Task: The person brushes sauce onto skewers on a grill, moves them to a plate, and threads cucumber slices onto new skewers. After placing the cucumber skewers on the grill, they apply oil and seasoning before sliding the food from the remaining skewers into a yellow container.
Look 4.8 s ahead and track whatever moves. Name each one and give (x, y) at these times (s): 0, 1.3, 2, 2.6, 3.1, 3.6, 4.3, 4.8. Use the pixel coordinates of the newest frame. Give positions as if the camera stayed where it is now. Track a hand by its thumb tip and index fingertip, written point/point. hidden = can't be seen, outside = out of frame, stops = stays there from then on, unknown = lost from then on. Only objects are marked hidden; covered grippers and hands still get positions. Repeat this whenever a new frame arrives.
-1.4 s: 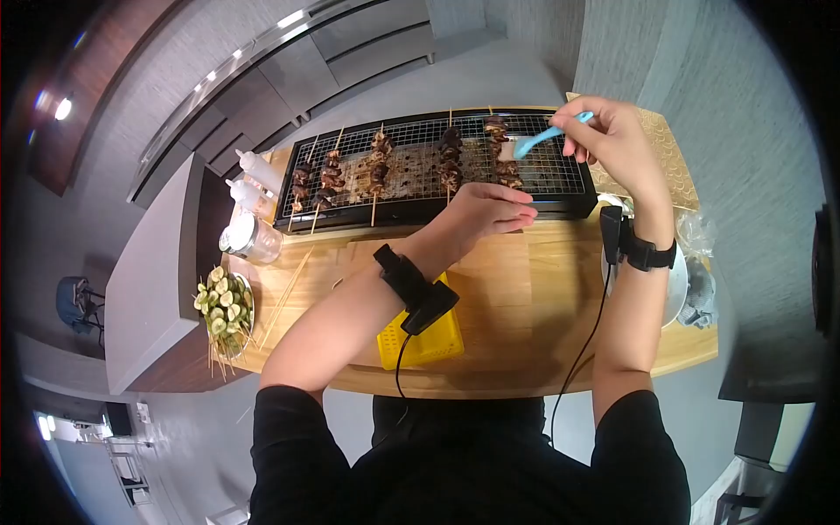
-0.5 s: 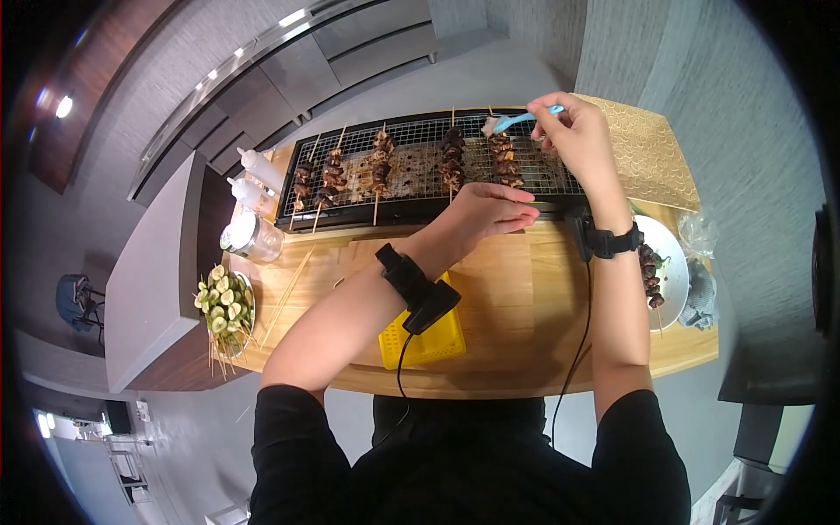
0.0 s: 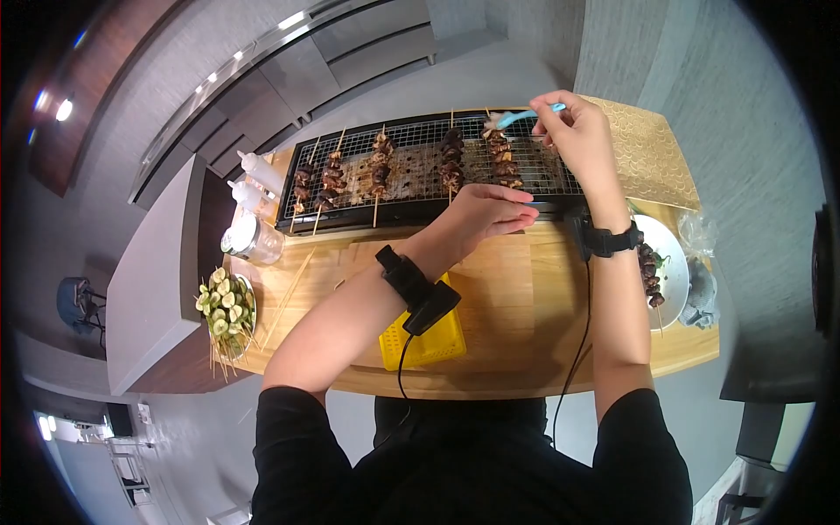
blue basting brush: (520, 115) (530, 128) (535, 102) (549, 74) (639, 220) (570, 297) (561, 296) (562, 295)
right hand: (537, 106)/(532, 107) (547, 111)/(542, 117) (556, 94)/(548, 93) (598, 74)/(585, 66) (695, 257)/(684, 226) (601, 308)/(602, 289) (581, 318)/(592, 296) (585, 323)/(595, 304)

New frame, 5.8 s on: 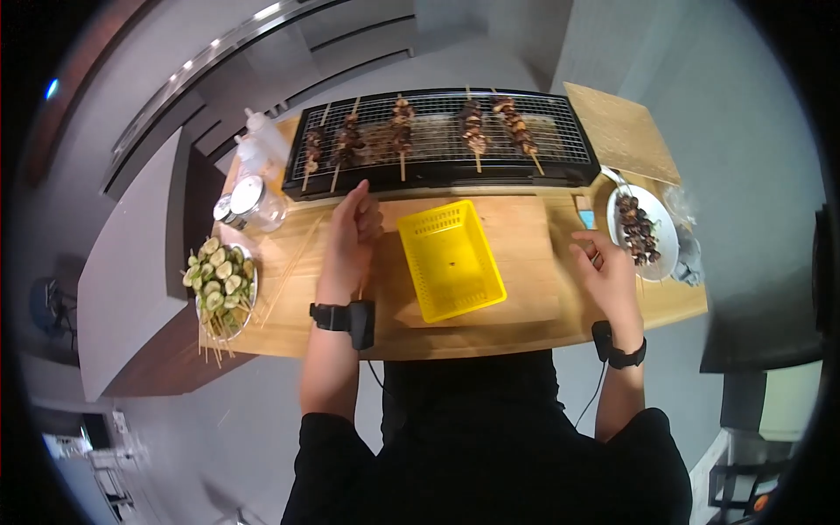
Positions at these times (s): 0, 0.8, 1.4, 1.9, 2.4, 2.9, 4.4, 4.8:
grilled mushroom skewer: (516, 127) (516, 126) (506, 124) (503, 123) (500, 122) (502, 120) (639, 133) (630, 139)
grilled mushroom skewer: (474, 127) (474, 127) (474, 127) (474, 127) (477, 127) (478, 128) (625, 137) (619, 135)
grilled mushroom skewer: (402, 126) (402, 126) (402, 126) (402, 126) (402, 126) (402, 126) (594, 124) (604, 131)
left hand: (361, 184)/(356, 211) (378, 189)/(393, 192) (388, 191)/(403, 187) (392, 192)/(403, 187) (391, 191)/(403, 187) (390, 188)/(403, 184) (608, 151)/(607, 156) (625, 162)/(625, 170)
right hand: (577, 250)/(579, 237) (545, 169)/(529, 178) (520, 176)/(509, 186) (510, 163)/(493, 175) (486, 159)/(483, 171) (495, 162)/(501, 174) (642, 162)/(645, 168) (634, 166)/(640, 176)

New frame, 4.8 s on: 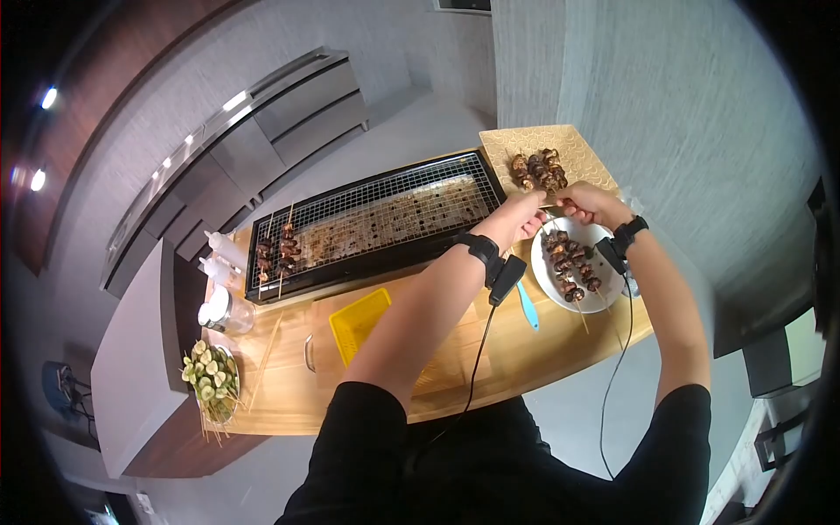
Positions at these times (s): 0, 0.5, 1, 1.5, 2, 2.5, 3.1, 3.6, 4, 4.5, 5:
grilled mushroom skewer: (287, 248) (287, 248) (287, 248) (283, 248) (334, 188) (553, 154) (576, 173) (573, 177) hidden hidden hidden
grilled mushroom skewer: (265, 259) (265, 259) (265, 259) (263, 259) (299, 217) (480, 174) (520, 177) (516, 180) hidden hidden hidden
left hand: (543, 198)/(545, 206) (454, 212)/(463, 213) (249, 284)/(251, 292) (257, 290)/(266, 294) (298, 252)/(307, 260) (483, 193)/(489, 203) (533, 195)/(537, 201) (542, 218)/(535, 234) (379, 301)/(395, 300) (230, 419)/(239, 413) (220, 431)/(229, 417)
right hand: (557, 197)/(564, 206) (524, 186)/(537, 189) (282, 273)/(288, 278) (268, 283)/(269, 290) (346, 227)/(337, 237) (556, 165)/(550, 170) (586, 185)/(581, 192) (585, 184)/(591, 187) (484, 210)/(489, 216) (261, 375)/(272, 371) (229, 405)/(236, 404)

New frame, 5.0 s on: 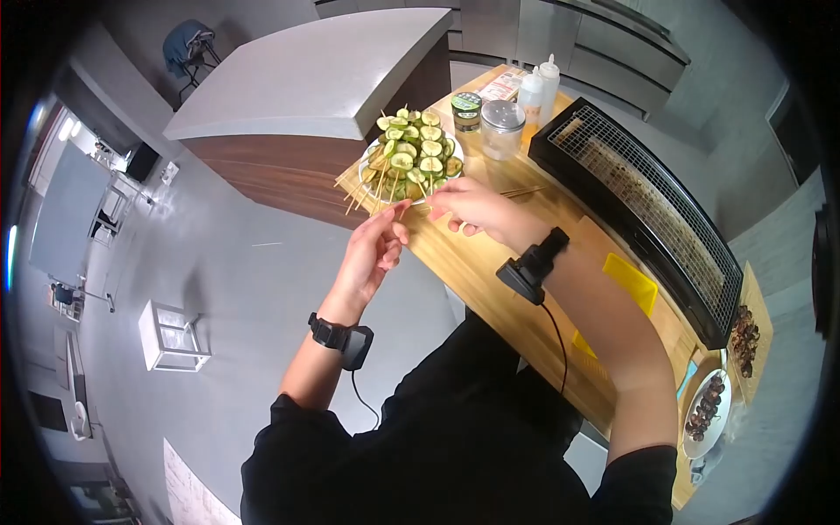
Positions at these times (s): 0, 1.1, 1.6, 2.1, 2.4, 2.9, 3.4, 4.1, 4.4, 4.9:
cucumber slice skewer: (404, 151) (390, 138) (489, 82) (607, 116) (596, 125) (589, 127) stops
cucumber slice skewer: (430, 142) (452, 129) (557, 101) (644, 159) (640, 162) (634, 165) stops
left hand: (389, 210)/(408, 207) (367, 187)/(378, 196) (453, 165)/(462, 181) (566, 161)/(573, 172) (562, 163)/(569, 172) (562, 164)/(566, 175) (561, 165)/(563, 176) (526, 189)/(533, 202) (404, 180)/(415, 193) (383, 201)/(399, 206)
right hand: (430, 200)/(431, 205) (461, 181)/(452, 187) (567, 180)/(553, 184) (622, 194)/(615, 194) (618, 194)/(612, 194) (611, 194)/(604, 193) (604, 196)/(602, 198) (613, 198)/(612, 201) (502, 187)/(501, 194) (432, 211)/(435, 219)

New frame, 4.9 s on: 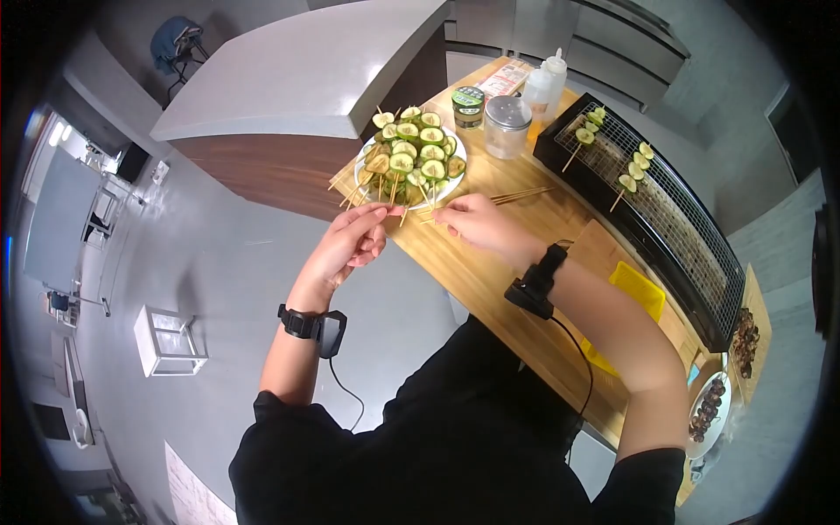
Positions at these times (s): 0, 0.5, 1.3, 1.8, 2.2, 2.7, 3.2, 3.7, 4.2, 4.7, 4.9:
cucumber slice skewer: (404, 146) (405, 139) (580, 132) (671, 189) (672, 201) stops
cucumber slice skewer: (432, 144) (436, 141) (676, 175) (705, 234) (701, 236) stops
brown mushroom skewer: (703, 411) (703, 411) (703, 411) (703, 411) (703, 411) (703, 411) (703, 411) (703, 411) (703, 411) (706, 409) (721, 390)
left hand: (383, 209)/(400, 213) (385, 190)/(393, 201) (560, 212)/(561, 225) (652, 235)/(646, 246) (653, 242)/(646, 252) (652, 243)/(645, 257) (661, 245)/(637, 247) (670, 465)/(665, 466) (683, 458)/(676, 462) (684, 449)/(674, 458) (695, 435)/(686, 445)
right hand: (435, 217)/(438, 224) (443, 208)/(441, 219) (668, 250)/(658, 253) (685, 284)/(675, 285) (682, 287)/(672, 288) (683, 287)/(673, 289) (695, 339)/(685, 333) (703, 470)/(697, 470) (691, 457)/(675, 463) (691, 459)/(681, 460) (699, 459)/(691, 459)

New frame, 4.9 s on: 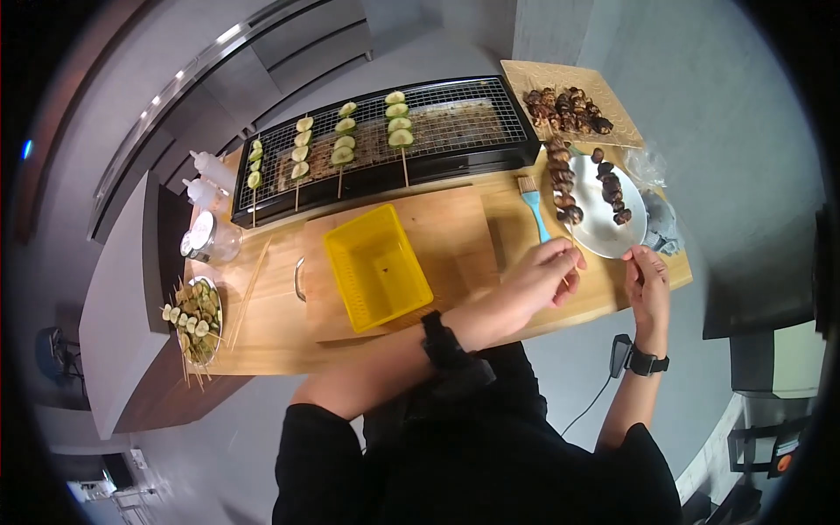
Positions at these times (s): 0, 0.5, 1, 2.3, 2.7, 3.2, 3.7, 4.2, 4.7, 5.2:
brown mushroom skewer: (562, 181) (451, 105) (443, 108) (438, 112) (438, 112) (438, 112) (438, 112) (438, 112) (438, 112) hidden
brown mushroom skewer: (610, 186) (511, 105) (484, 104) (482, 105) (482, 105) (482, 105) (482, 105) hidden hidden hidden
squeeze bottle of yellow oil: (205, 196) (205, 196) (205, 196) (205, 196) (205, 196) (205, 196) (210, 200) (174, 134) (241, 136) (264, 146)
left hand: (577, 251)/(580, 269) (473, 153)/(476, 159) (462, 149)/(465, 153) (347, 181)/(368, 192) (218, 200)/(227, 220) (221, 211)/(228, 230) (223, 212)/(230, 229) (224, 213)/(231, 230) (255, 211)/(266, 230) (258, 209)/(268, 224)
right hand: (637, 245)/(627, 257) (546, 160)/(536, 171) (508, 148)/(498, 159) (516, 179)/(512, 189) (442, 159)/(446, 175) (202, 202)/(203, 180) (202, 213)/(211, 191) (159, 139)/(171, 119) (242, 153)/(235, 138) (271, 154)/(256, 143)

